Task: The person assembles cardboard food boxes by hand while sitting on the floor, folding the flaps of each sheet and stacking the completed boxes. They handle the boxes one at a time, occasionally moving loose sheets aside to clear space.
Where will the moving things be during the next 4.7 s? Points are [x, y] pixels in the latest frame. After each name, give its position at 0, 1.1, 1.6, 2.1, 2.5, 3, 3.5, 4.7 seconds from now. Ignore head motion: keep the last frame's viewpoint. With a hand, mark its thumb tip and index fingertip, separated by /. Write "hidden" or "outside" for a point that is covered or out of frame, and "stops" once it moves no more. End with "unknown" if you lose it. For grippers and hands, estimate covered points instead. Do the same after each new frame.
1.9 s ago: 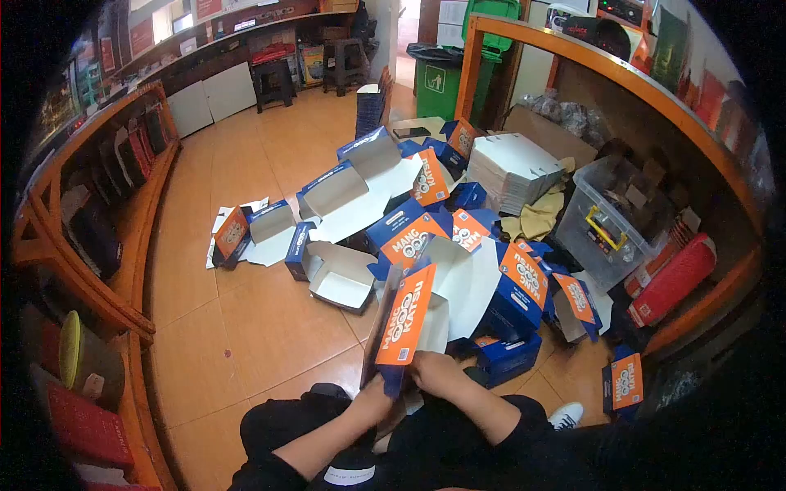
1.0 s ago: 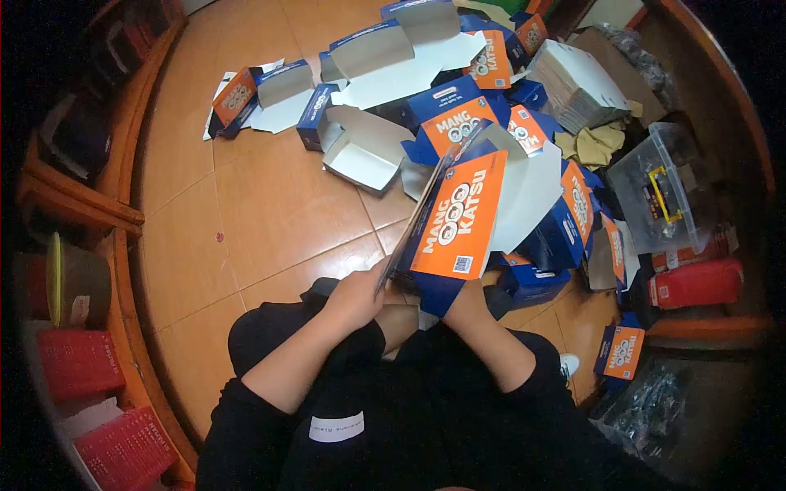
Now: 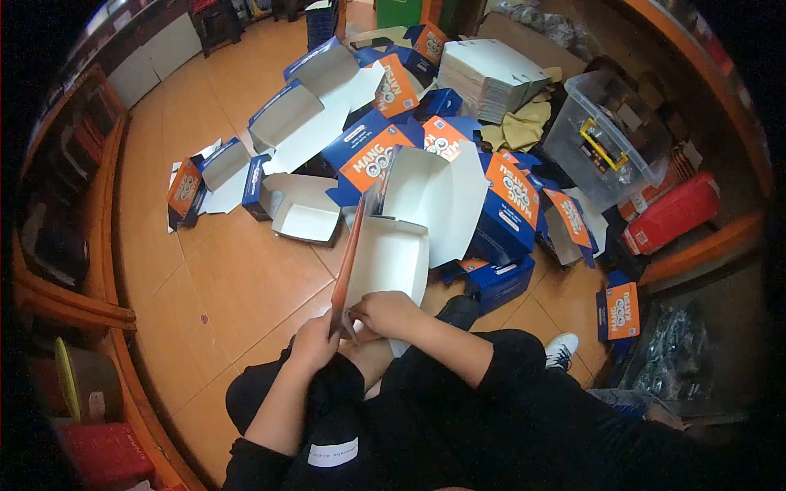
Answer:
stack of nested blue and orange food boxes: [386, 260] [363, 278] [362, 279] [365, 278] [363, 273] [367, 267] [358, 269] [358, 269]
blue and orange cardboard food box: [436, 196] [436, 196] [436, 196] [436, 196] [454, 230] [515, 266] [414, 324] [408, 384]
left hand: [336, 330]/[337, 313] [297, 295]/[303, 287] [287, 292]/[294, 278] [372, 370]/[376, 345] [352, 345]/[367, 318] [378, 342]/[377, 311] [397, 372]/[372, 313] [342, 360]/[329, 324]
right hand: [362, 319]/[359, 313] [420, 261]/[402, 240] [413, 266]/[402, 243] [458, 228]/[480, 189] [495, 221]/[489, 209] [574, 238]/[576, 240] [409, 348]/[419, 283] [487, 389]/[454, 388]

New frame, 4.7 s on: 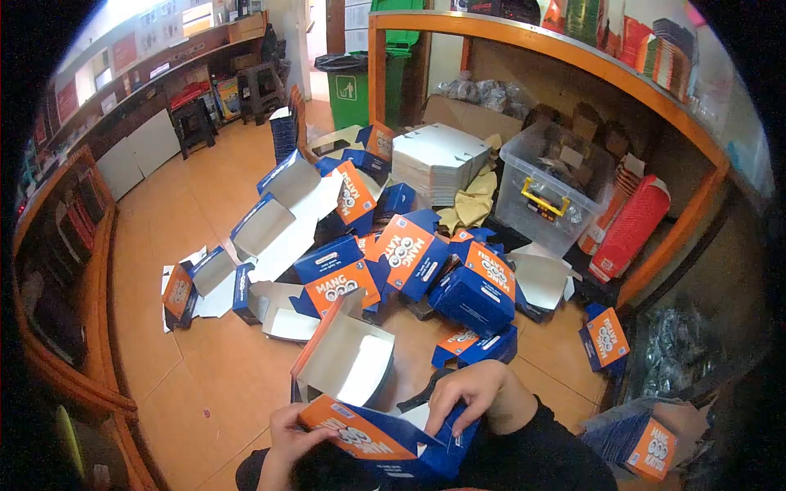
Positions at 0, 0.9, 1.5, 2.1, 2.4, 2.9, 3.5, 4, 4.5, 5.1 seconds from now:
stack of nested blue and orange food boxes: [345, 357] [345, 357] [345, 357] [345, 357] [331, 362] [333, 373] [324, 389] [354, 345] [352, 349] [358, 343]
blue and orange cardboard food box: [391, 442] [393, 386] [355, 426] [357, 421] [412, 364] [363, 332] [360, 384] [384, 358] [342, 336] [349, 338]
left hand: [336, 432]/[321, 404] [335, 447]/[348, 425] [349, 448]/[362, 420] [312, 414]/[349, 406] [364, 420]/[367, 400] [355, 412]/[356, 392] [357, 413]/[361, 402] [370, 392]/[368, 376] [370, 401]/[371, 390] [375, 405]/[381, 391]
right hand: [457, 434]/[427, 438] [458, 379]/[444, 358] [422, 401]/[400, 375] [442, 401]/[405, 372] [522, 322]/[491, 297] [495, 349]/[477, 318] [507, 348]/[492, 327] [472, 365]/[474, 346] [365, 394]/[363, 384] [380, 392]/[369, 380]

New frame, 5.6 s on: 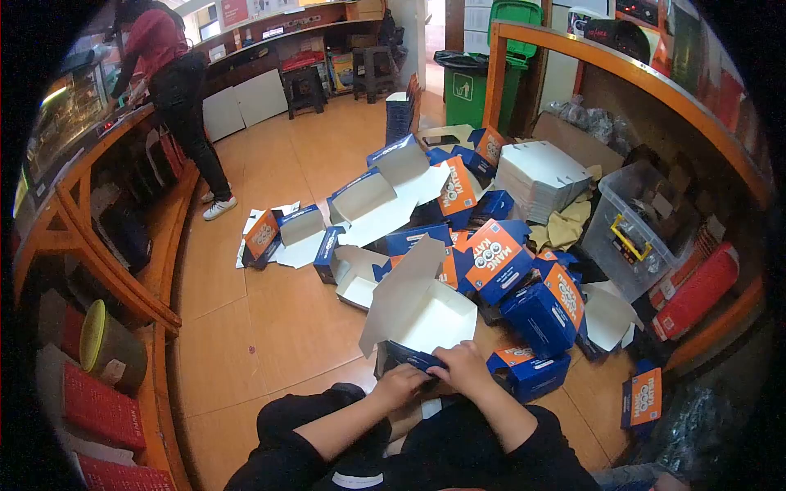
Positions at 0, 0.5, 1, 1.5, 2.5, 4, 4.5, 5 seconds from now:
stack of nested blue and orange food boxes: [425, 323] [423, 324] [431, 327] [422, 322] [443, 325] [434, 332] [426, 329] [425, 332]
blue and orange cardboard food box: [425, 312] [422, 315] [432, 320] [423, 317] [443, 320] [437, 328] [427, 324] [426, 327]
left hand: [418, 387]/[428, 377] [417, 385]/[426, 376] [417, 399]/[414, 386] [377, 368]/[357, 349] [400, 377]/[403, 337] [393, 371]/[369, 339] [432, 418]/[443, 386] [427, 425]/[443, 396]
right hand: [433, 372]/[434, 356] [435, 372]/[429, 361] [438, 372]/[431, 364] [430, 374]/[432, 370] [425, 361]/[425, 354] [523, 350]/[521, 330] [496, 380]/[498, 370] [512, 369]/[520, 357]

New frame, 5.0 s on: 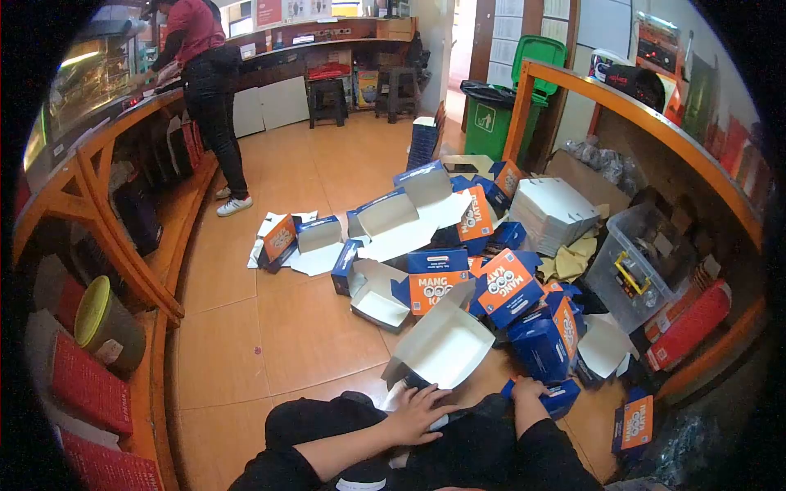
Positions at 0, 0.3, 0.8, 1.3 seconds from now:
blue and orange cardboard food box: [545, 341] [551, 346] [563, 360] [556, 364]
right hand: [515, 389]/[523, 379] [524, 394]/[535, 376] [519, 392]/[539, 376] [524, 383]/[532, 379]

